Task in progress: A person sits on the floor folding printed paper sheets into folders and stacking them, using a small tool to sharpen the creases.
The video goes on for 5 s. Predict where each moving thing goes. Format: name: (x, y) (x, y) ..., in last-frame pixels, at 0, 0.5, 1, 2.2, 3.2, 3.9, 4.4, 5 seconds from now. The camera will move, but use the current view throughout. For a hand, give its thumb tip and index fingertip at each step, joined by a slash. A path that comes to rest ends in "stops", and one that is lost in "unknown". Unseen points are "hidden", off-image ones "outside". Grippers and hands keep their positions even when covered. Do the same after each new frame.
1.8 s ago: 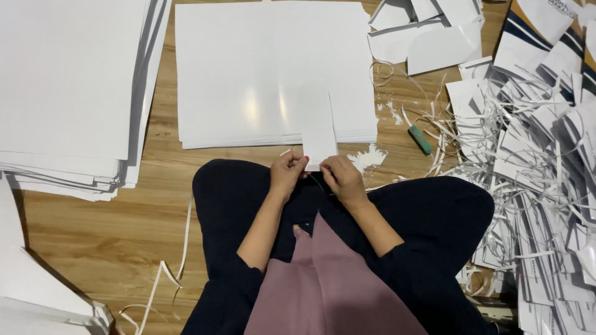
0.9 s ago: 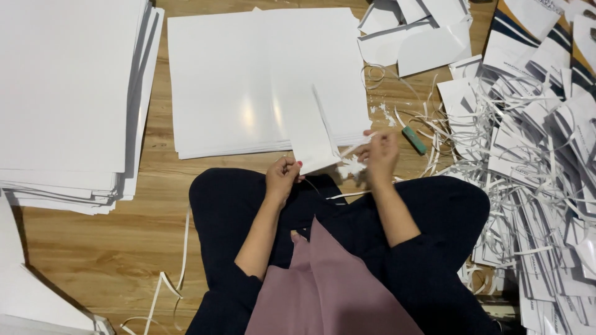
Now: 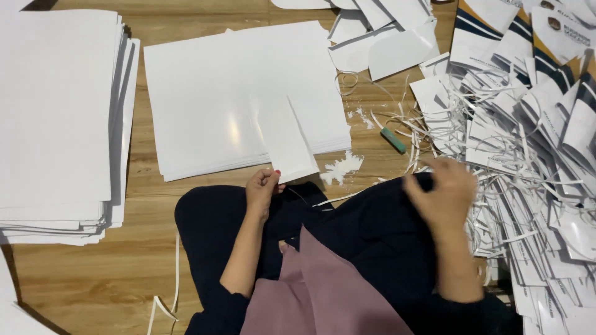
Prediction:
white paper pocket flap: (286, 139) (285, 123) (240, 122) (287, 110) (295, 122) (297, 130) stops
left hand: (278, 174)/(278, 175) (279, 160)/(279, 162) (239, 155)/(237, 160) (248, 125)/(227, 126) (255, 141)/(248, 141) (259, 146)/(252, 145) stops
right hand: (406, 180)/(419, 167) (319, 155)/(317, 150) (294, 91)/(296, 68) (333, 111)/(336, 110) (339, 130)/(343, 127) (340, 137)/(345, 134) stops

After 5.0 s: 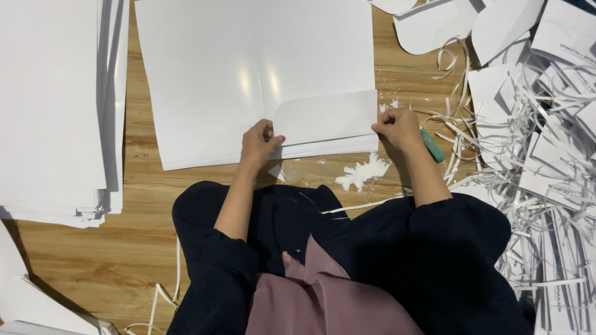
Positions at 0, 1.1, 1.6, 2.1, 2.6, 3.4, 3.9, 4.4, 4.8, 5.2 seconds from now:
white paper pocket flap: (325, 117) (318, 119) (317, 122) (315, 117) (317, 123) (329, 118) (341, 106) (345, 122) (335, 119) (332, 131)
printed folder sheet: (260, 74) (260, 74) (260, 74) (260, 74) (260, 74) (256, 77) (258, 86) (268, 93) (251, 97) (251, 103)
small green creasing tool: (432, 145) (432, 145) (429, 133) (362, 90) (290, 140) (432, 173) stops
left hand: (282, 139)/(276, 134) (271, 128)/(266, 104) (344, 133)/(340, 107) (342, 133)/(341, 107) (346, 115)/(335, 112) (177, 145)/(162, 142) (192, 152)/(185, 147) (195, 165)/(193, 165) (186, 166)/(180, 170) (184, 168)/(178, 167)
right hand: (375, 130)/(380, 128) (365, 132)/(374, 132) (422, 137)/(433, 130) (362, 103)/(366, 96) (324, 156)/(326, 147) (362, 143)/(375, 137) (381, 136)/(389, 126) (388, 123)/(386, 131) (387, 123)/(383, 132) (374, 126)/(389, 124)

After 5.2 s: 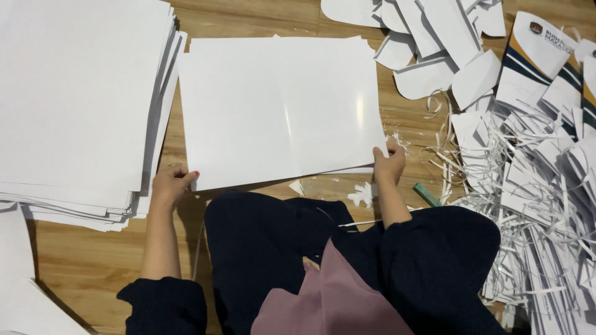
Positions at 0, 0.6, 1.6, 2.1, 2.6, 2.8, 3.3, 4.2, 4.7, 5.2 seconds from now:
printed folder sheet: (282, 112) (305, 92) (303, 93) (304, 94) (304, 89) (304, 88) (298, 87) (298, 87) (301, 83) (306, 82)
left hand: (198, 176)/(191, 175) (255, 159)/(252, 155) (255, 154)/(255, 153) (256, 157)/(256, 155) (257, 154)/(256, 153) (256, 155)/(256, 154) (252, 157)/(252, 155) (255, 156)/(254, 154) (258, 156)/(257, 154) (310, 152)/(311, 120)
right hand: (376, 148)/(389, 147) (312, 145)/(321, 106) (307, 142)/(320, 112) (306, 141)/(319, 112) (306, 141)/(314, 113) (306, 141)/(314, 113) (342, 113)/(342, 114) (326, 117)/(343, 97) (314, 124)/(323, 100) (315, 122)/(324, 98)

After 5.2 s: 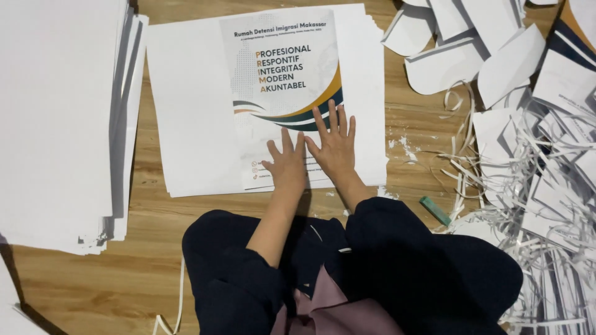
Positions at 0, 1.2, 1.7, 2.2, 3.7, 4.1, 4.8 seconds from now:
printed folder sheet: (287, 98) (298, 87) (313, 103) (344, 125) outside outside hidden
left hand: (298, 172)/(299, 134) (304, 161)/(308, 126) (313, 161)/(307, 126) (313, 172)/(307, 169) (303, 221)/(364, 214) (307, 215)/(356, 223) (184, 201)/(199, 178)
right hand: (305, 134)/(314, 106) (343, 27)/outside (355, 169)/(372, 143) (370, 165)/(375, 153) (350, 215)/(341, 206) (391, 195)/(364, 206) (356, 206)/(361, 186)

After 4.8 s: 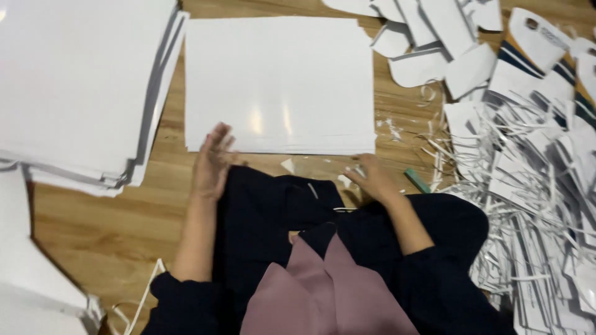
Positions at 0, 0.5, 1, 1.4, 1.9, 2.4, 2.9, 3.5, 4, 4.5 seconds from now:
white paper pocket flap: (13, 205) (13, 205) outside outside (98, 120) hidden hidden (85, 146) (85, 146) hidden
bunch of white paper pocket flaps: (445, 35) (445, 35) (445, 35) (445, 35) (445, 35) (445, 35) (465, 14) outside (110, 53) (76, 115)
white paper pocket flap: hidden hidden hidden hidden hidden hidden hidden hidden (248, 43) (376, 136)
left hand: (206, 137)/(219, 127) (76, 244)/(25, 260) (37, 235)/outside outside (125, 145)/(97, 120) (308, 121)/(296, 90) (332, 118)/(323, 88) (320, 128)/(310, 102) (282, 183)/(271, 161) (285, 183)/(279, 177)
right hand: (350, 172)/(355, 158) (359, 178)/(362, 172) (365, 168)/(366, 165) (377, 169)/(381, 169) (386, 155)/(391, 154) (395, 47)/(443, 5) (437, 12)/outside outside (129, 64)/(93, 50) (175, 166)/(151, 140)

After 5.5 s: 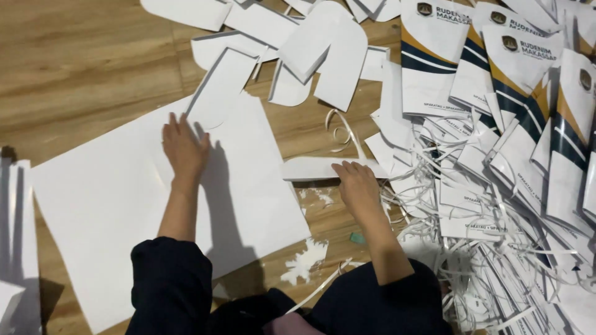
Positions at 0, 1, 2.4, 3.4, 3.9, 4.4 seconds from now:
white paper pocket flap: (331, 168) (381, 175) (199, 332) (197, 326) (204, 316) (214, 315)
white paper pocket flap: (222, 88) outside stops
thin white tape backing strip: hidden hidden (250, 285) (248, 285) (307, 236) hidden
left hand: (206, 139)/(183, 118) outside (238, 278)/(241, 276) (235, 273)/(237, 273) (230, 282)/(233, 281) (229, 285)/(230, 277)
right hand: (346, 182)/(334, 166) (391, 167)/(392, 161) (236, 311)/(237, 307) (235, 312)/(241, 313) (318, 234)/(322, 235) (537, 223)/(528, 229)

